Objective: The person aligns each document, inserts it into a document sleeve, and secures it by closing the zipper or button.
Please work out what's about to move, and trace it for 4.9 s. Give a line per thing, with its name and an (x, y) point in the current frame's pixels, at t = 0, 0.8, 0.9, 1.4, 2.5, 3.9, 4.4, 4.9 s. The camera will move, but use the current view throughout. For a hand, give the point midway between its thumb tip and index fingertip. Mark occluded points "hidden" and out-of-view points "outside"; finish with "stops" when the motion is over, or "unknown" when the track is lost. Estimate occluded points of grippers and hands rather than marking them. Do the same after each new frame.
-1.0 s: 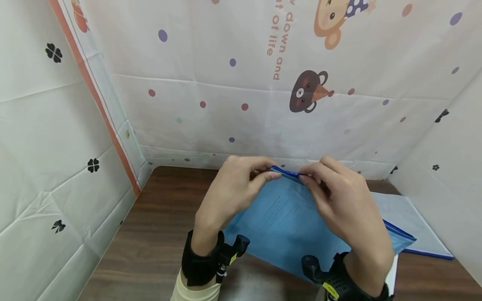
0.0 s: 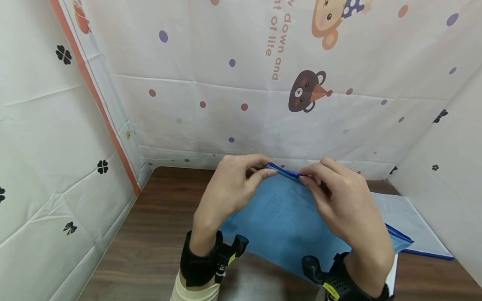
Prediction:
blue mesh zipper sleeve with document: (307, 227) (308, 219) (309, 218) (312, 224) (318, 223) (309, 213) (306, 207) (305, 206)
left hand: (278, 171) (275, 161) (274, 158) (279, 164) (286, 175) (267, 161) (260, 154) (257, 152)
right hand: (303, 181) (306, 175) (308, 174) (311, 179) (310, 182) (313, 181) (316, 179) (318, 179)

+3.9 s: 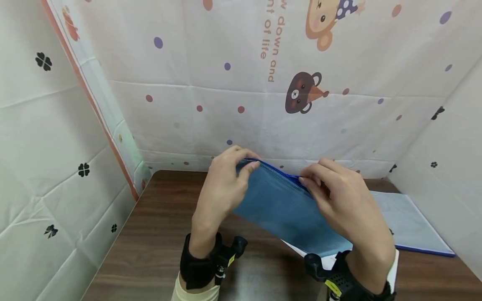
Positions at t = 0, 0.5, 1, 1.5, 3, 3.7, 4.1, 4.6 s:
blue mesh zipper sleeve with document: (300, 214) (296, 208) (296, 207) (294, 206) (283, 196) (274, 189) (267, 183) (271, 199)
left hand: (260, 163) (253, 156) (250, 154) (248, 153) (229, 143) (215, 138) (203, 134) (220, 145)
right hand: (304, 183) (307, 181) (309, 181) (311, 182) (315, 181) (319, 181) (318, 180) (326, 171)

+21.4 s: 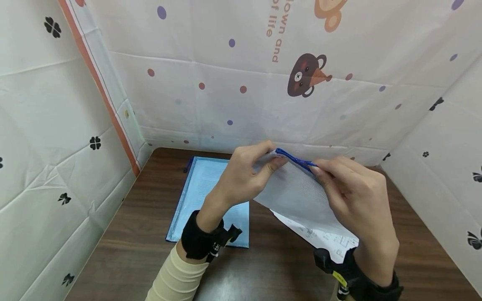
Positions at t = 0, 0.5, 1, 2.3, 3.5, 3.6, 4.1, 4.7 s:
clear mesh sleeve with blue zipper: (307, 196) (308, 200) (300, 190) (290, 181) (284, 173) (284, 172) (285, 165) (284, 163)
left hand: (287, 161) (274, 155) (262, 143) (241, 126) (214, 118) (214, 118) (211, 117) (204, 115)
right hand: (317, 170) (325, 168) (331, 167) (336, 166) (347, 163) (350, 160) (376, 148) (396, 145)

